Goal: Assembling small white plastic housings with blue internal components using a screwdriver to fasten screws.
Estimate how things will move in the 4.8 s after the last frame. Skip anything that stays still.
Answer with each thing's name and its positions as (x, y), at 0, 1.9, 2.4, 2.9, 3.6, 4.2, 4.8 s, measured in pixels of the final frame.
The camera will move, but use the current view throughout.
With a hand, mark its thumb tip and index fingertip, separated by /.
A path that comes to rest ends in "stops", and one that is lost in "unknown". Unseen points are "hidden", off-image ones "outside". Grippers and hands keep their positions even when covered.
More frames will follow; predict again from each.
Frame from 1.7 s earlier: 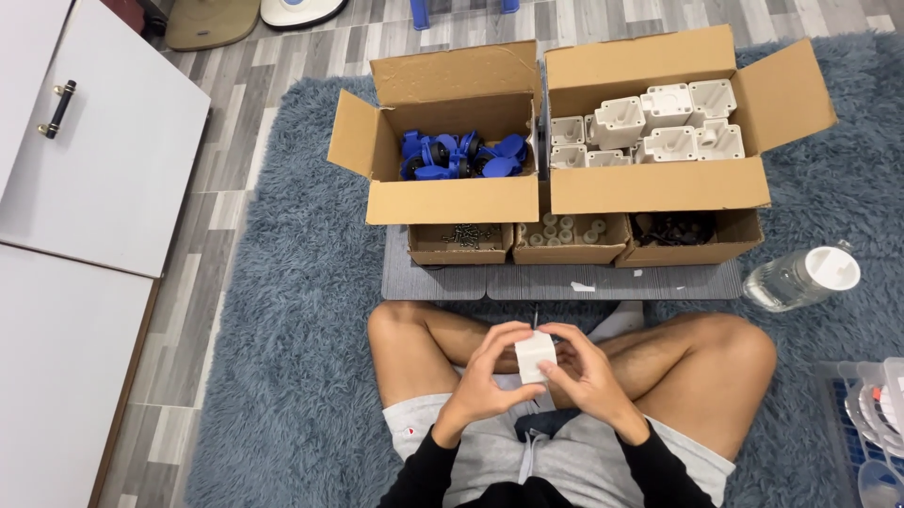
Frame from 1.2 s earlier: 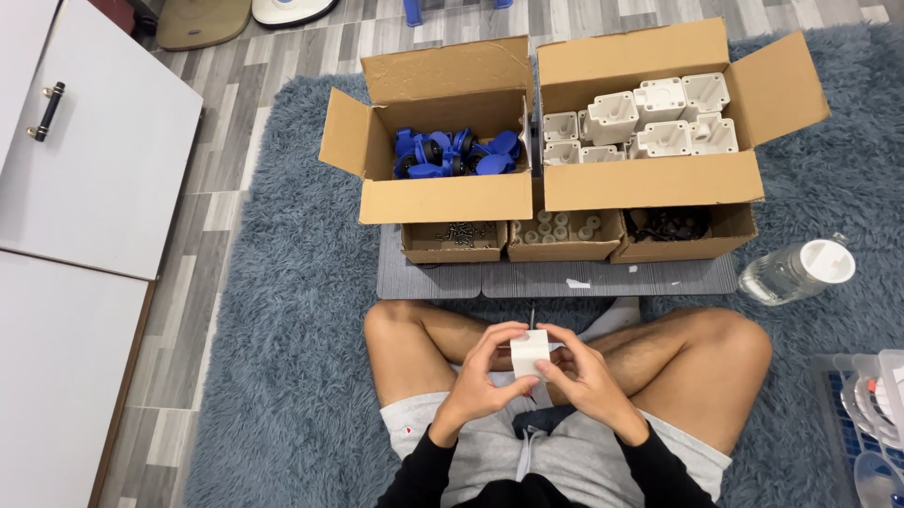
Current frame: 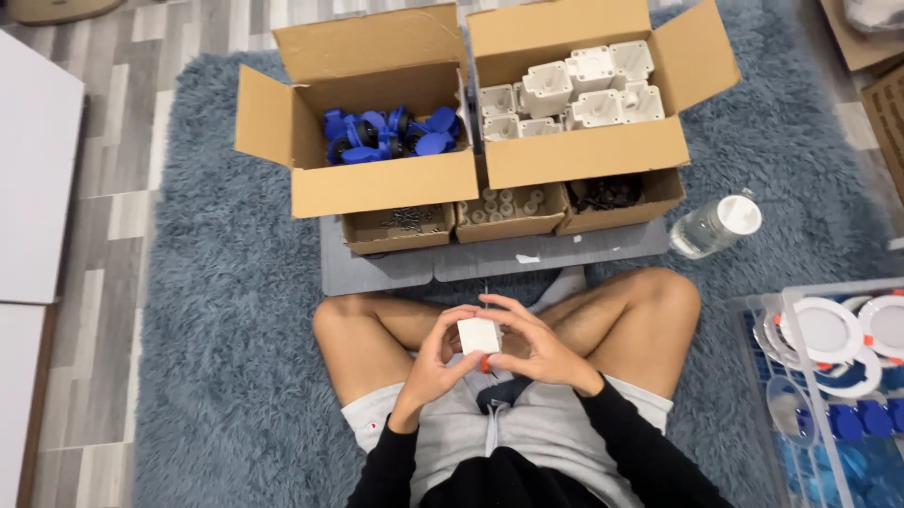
left hand: (484, 355)/(474, 317) (503, 329)/(501, 312) (513, 329)/(506, 310) (521, 335)/(523, 316) (529, 334)/(528, 320) (487, 336)/(483, 326) (483, 325)/(479, 305)

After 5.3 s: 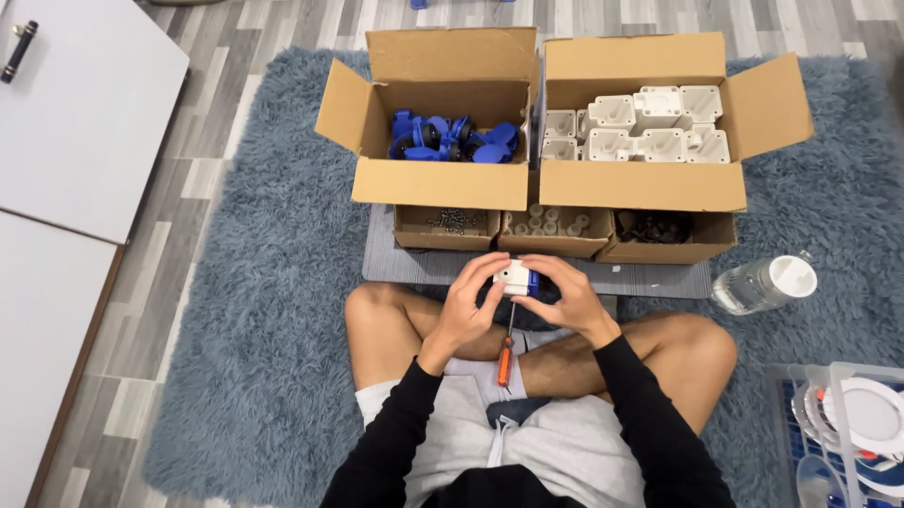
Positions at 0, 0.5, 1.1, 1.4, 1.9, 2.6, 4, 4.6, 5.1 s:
small white threaded cap: (503, 274) (505, 270) (506, 275) (507, 271) (506, 274) (507, 272) (549, 222) hidden hidden
left hand: (502, 282)/(511, 262) (511, 279)/(517, 264) (515, 278)/(514, 266) (512, 278)/(507, 264) (512, 278)/(521, 262) (530, 280)/(512, 262) (555, 230)/(543, 231) (521, 368)/(514, 341) (513, 372)/(516, 354)
right hand: (516, 296)/(522, 263) (518, 294)/(525, 263) (517, 296)/(525, 264) (518, 296)/(525, 264) (517, 297)/(525, 265) (517, 297)/(524, 265) (517, 296)/(526, 265) (515, 298)/(523, 263) (538, 309)/(555, 271)

